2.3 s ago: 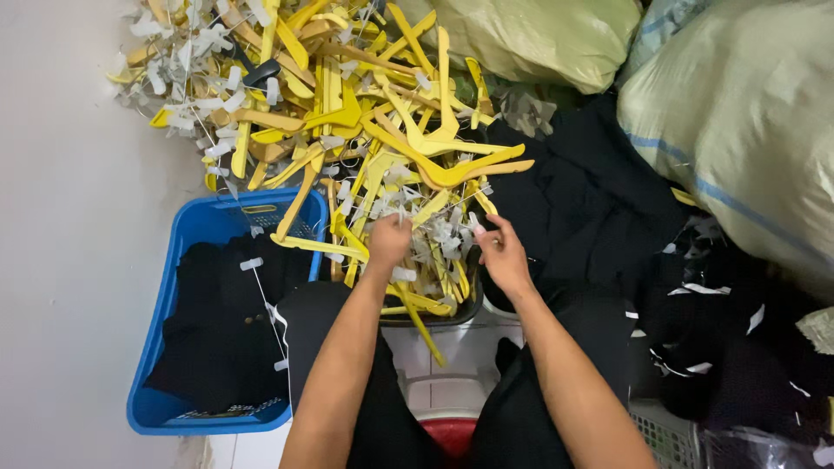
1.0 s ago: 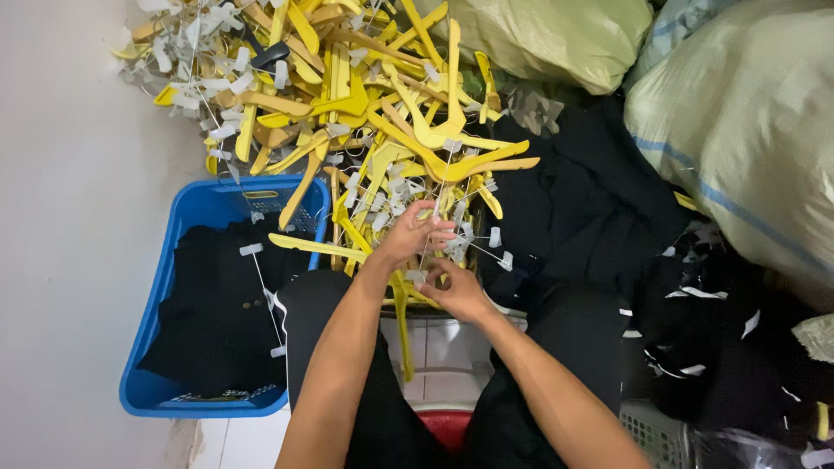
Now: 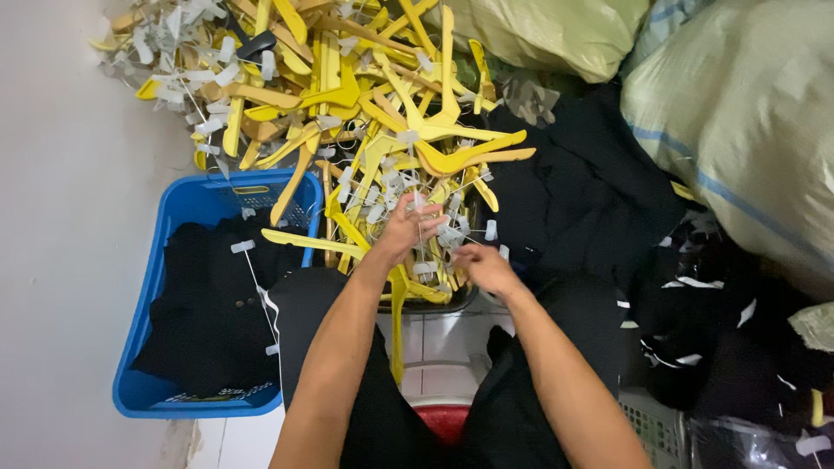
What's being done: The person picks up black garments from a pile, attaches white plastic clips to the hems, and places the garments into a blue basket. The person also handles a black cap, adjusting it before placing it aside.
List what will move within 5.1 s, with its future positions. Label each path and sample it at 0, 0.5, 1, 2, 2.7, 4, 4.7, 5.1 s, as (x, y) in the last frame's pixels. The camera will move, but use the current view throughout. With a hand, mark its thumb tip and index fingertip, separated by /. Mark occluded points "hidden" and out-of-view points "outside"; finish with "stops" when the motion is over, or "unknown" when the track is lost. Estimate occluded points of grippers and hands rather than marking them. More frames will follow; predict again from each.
white wire clip hanger: (417, 202) (422, 217) (432, 222) (420, 194) (442, 242) (439, 265) (508, 236) (596, 235)
left hand: (419, 210)/(421, 198) (424, 222)/(421, 213) (442, 219)/(448, 221) (421, 199)/(430, 195) (379, 182)/(390, 171) (399, 218)/(416, 215) (432, 221)/(443, 217) (531, 265)/(539, 241)
right hand: (456, 261)/(452, 258) (469, 255)/(468, 254) (456, 267)/(460, 285) (459, 257)/(454, 255) (471, 273)/(463, 271) (468, 278)/(452, 294) (516, 222)/(502, 220) (608, 228)/(600, 223)

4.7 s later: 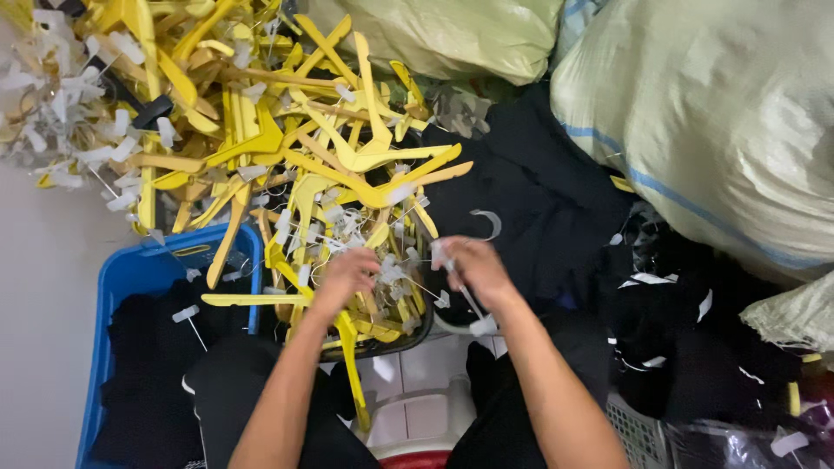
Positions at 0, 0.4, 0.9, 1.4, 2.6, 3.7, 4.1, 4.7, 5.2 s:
white wire clip hanger: (443, 261) (537, 240) (542, 246) (533, 242) (432, 245) (433, 234) (423, 236) (406, 226) (413, 228)
black shorts with metal B buckle: hidden (498, 286) (484, 283) (446, 266) (345, 288) (351, 293) (358, 302) (354, 309) (340, 312)
left hand: (365, 258)/(378, 251) (480, 279)/(485, 254) (462, 307)/(459, 306) (386, 283)/(377, 280) (272, 263)/(288, 253) (302, 266)/(306, 253) (301, 267)/(317, 268) (311, 280)/(325, 283) (277, 265)/(288, 262)
right hand: (448, 246)/(435, 245) (545, 232)/(538, 227) (547, 239)/(544, 234) (537, 232)/(532, 228) (428, 241)/(432, 230) (441, 244)/(448, 213) (438, 248)/(444, 223) (426, 229)/(420, 197) (368, 309)/(355, 299)

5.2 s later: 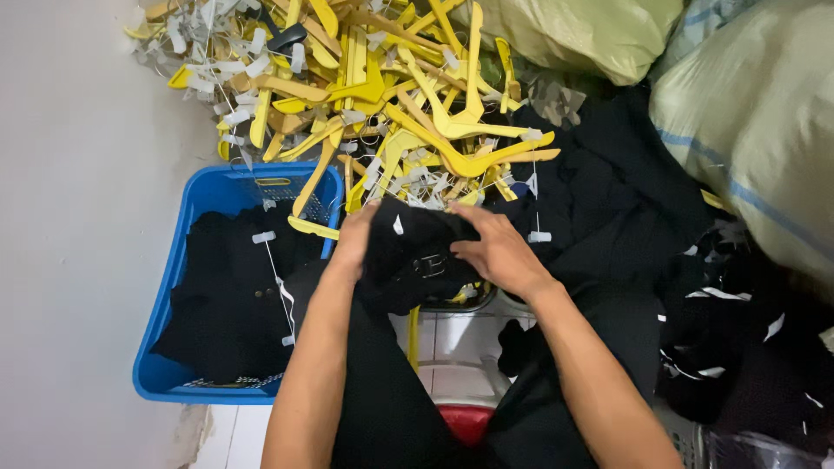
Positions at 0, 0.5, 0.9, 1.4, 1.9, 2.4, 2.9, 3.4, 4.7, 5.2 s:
black shorts with metal B buckle: (427, 258) (435, 257) (442, 265) (446, 271) (445, 270) stops
left hand: (372, 204)/(380, 205) (459, 265)/(454, 243) (431, 240)/(438, 244) (453, 256)/(453, 247) (441, 261)/(449, 257) (447, 240)/(430, 257) (447, 247)/(443, 251) (448, 251)/(445, 250) (444, 248)/(441, 250) (447, 259)/(447, 243)
right hand: (461, 258)/(450, 246) (460, 249)/(458, 239) (470, 261)/(472, 254) (466, 261)/(470, 246) (473, 244)/(474, 254) (459, 271)/(462, 242) (470, 264)/(473, 248) (458, 270)/(459, 245) (469, 269)/(465, 233) (472, 275)/(466, 238)

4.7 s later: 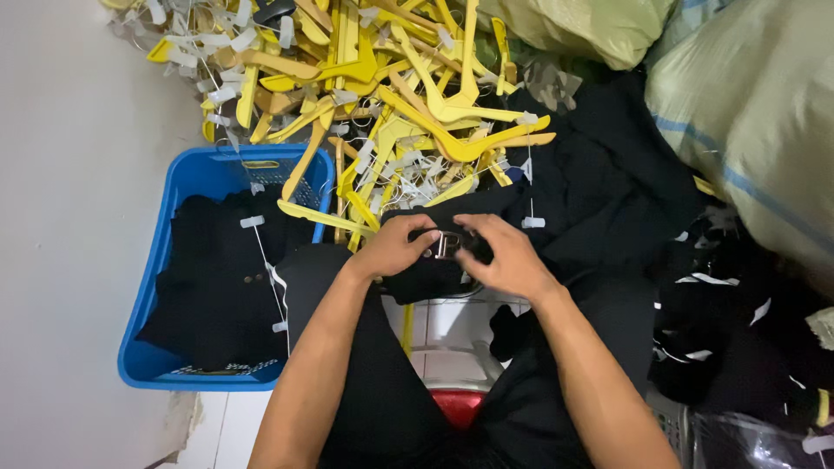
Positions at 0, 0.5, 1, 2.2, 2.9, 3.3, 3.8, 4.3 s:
black shorts with metal B buckle: (440, 251) (439, 252) (438, 255) (443, 254) (438, 255) (442, 252) (440, 252) (423, 258)
left hand: (438, 235)/(436, 238) (442, 247)/(442, 230) (440, 241)/(438, 231) (447, 241)/(453, 239) (438, 237)/(445, 204) (438, 249)/(442, 234) (428, 249)/(431, 236) (368, 225)/(368, 231)
right hand: (464, 257)/(461, 220) (467, 263)/(461, 225) (455, 266)/(453, 230) (460, 266)/(459, 246) (447, 266)/(444, 237) (458, 265)/(459, 243) (456, 266)/(457, 240) (445, 287)/(462, 267)

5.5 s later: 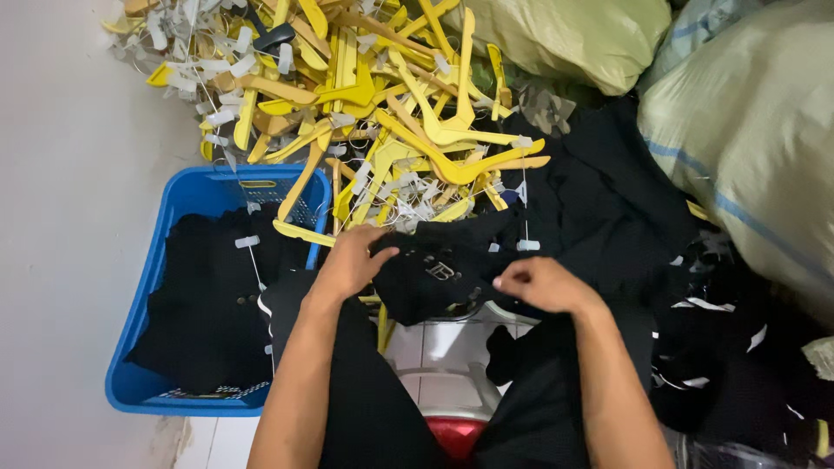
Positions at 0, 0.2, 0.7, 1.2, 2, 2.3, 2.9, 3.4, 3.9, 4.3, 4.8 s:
white wire clip hanger: (524, 193) (524, 193) (527, 199) (552, 180) (536, 269) (517, 281) (460, 277) (468, 258) (466, 259) (463, 262) (459, 262)
black shorts with metal B buckle: (443, 271) (448, 270) (442, 266) (444, 268) (436, 282) (429, 283) (433, 282) (444, 282) stops
left hand: (397, 253)/(388, 231) (402, 256)/(393, 240) (403, 253)/(393, 242) (409, 240)/(395, 231) (431, 261)/(438, 240) (430, 253)/(432, 239) (433, 252)/(435, 235) (441, 246)/(431, 239) (430, 243)/(430, 234) (438, 249)/(441, 235) (436, 250)/(435, 240)
right hand: (500, 286)/(506, 287) (526, 234)/(528, 227) (507, 259)/(521, 241) (536, 208)/(529, 202) (444, 253)/(446, 224) (437, 249)/(444, 217) (446, 255)/(456, 221) (460, 248)/(469, 229) (469, 242)/(474, 230) (464, 247)/(469, 234) (457, 254)/(463, 237)

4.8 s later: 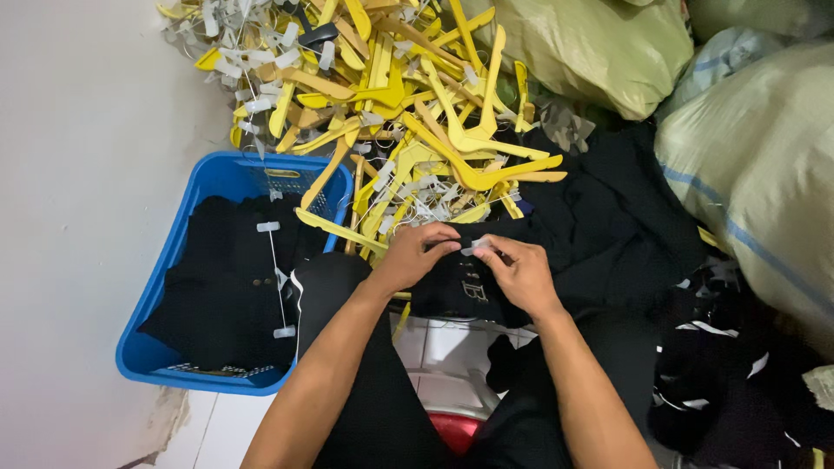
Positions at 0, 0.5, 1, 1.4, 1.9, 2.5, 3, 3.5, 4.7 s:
white wire clip hanger: (490, 255) (496, 257) (484, 224) (454, 185) (468, 197) (494, 206) (456, 253) (455, 256) (440, 257)
black shorts with metal B buckle: (465, 281) (475, 271) (454, 254) (450, 249) (467, 252) (483, 263) (455, 288) (454, 293) (451, 293)
left hand: (457, 248)/(456, 239) (447, 235)/(445, 221) (399, 200)/(403, 189) (373, 190)/(378, 181) (384, 192)/(389, 187) (404, 210)/(406, 205) (466, 247)/(465, 216) (471, 242)/(473, 229) (467, 240)/(462, 235)
right hand: (478, 254)/(484, 238) (533, 228)/(525, 217) (530, 287)/(525, 239) (529, 242)/(532, 238) (563, 221)/(553, 207) (575, 216)/(563, 220) (491, 248)/(487, 252) (484, 258)/(483, 252) (494, 248)/(495, 244)

